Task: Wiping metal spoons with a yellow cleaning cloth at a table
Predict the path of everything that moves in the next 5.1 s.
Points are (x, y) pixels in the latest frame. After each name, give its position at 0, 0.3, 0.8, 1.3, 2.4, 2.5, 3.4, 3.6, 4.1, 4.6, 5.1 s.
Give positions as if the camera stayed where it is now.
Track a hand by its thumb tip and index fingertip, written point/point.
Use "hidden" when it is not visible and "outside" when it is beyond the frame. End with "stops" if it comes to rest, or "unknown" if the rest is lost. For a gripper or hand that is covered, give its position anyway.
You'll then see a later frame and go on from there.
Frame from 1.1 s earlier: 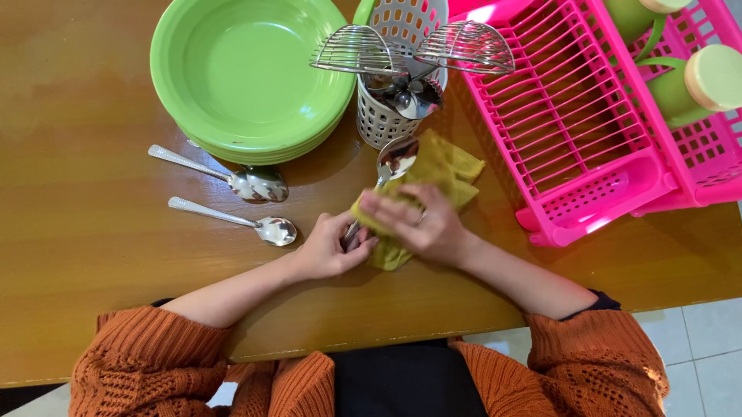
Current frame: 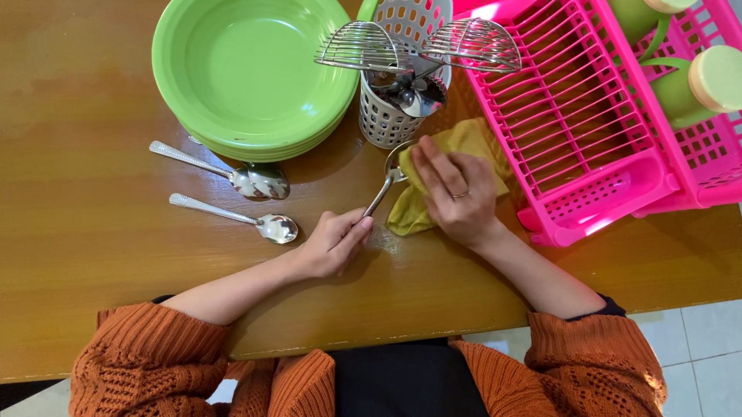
metal spoon: (384, 190) (376, 185) (403, 214) (497, 159) (411, 68) stops
yellow cleaning cloth: (450, 168) (451, 172) (434, 180) (434, 180) (434, 180) (434, 180) (440, 172) stops
metal spoon: (236, 217) (236, 217) (236, 217) (236, 217) (236, 217) (236, 217) (236, 217) (234, 216) (316, 191) (356, 204) (354, 208)
left hand: (368, 218)/(366, 245) (364, 216)/(365, 245) (376, 238)/(370, 255) (377, 226)/(383, 224) (379, 228)/(383, 228) (382, 236)/(383, 239) (281, 219)/(283, 209) (272, 219)/(277, 212) (331, 190)/(333, 179) (358, 208)/(367, 186) (361, 209)/(370, 186)
right hand: (429, 181)/(413, 154) (403, 201)/(390, 176) (422, 199)/(410, 185) (546, 182)/(531, 168) (410, 126)/(415, 95) (400, 159)/(402, 133) (384, 217)/(385, 193) (385, 217)/(386, 193) (396, 240)/(383, 195) (411, 187)/(414, 166) (414, 180)/(409, 165)

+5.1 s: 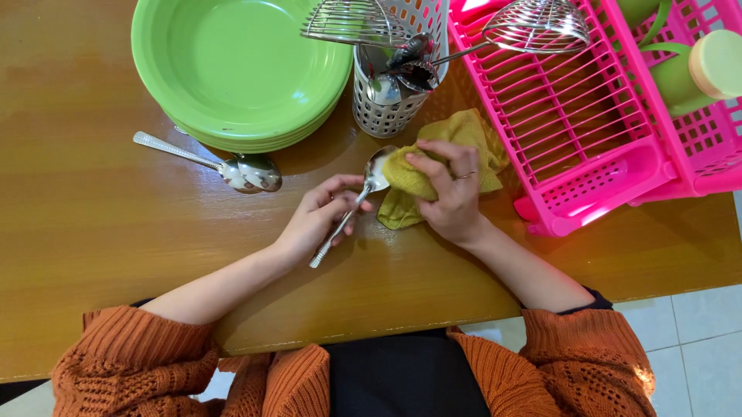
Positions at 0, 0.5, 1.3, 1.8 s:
right hand: (412, 172)/(407, 157) (402, 178)/(394, 163) (396, 196)/(376, 179) (399, 190)/(381, 172)

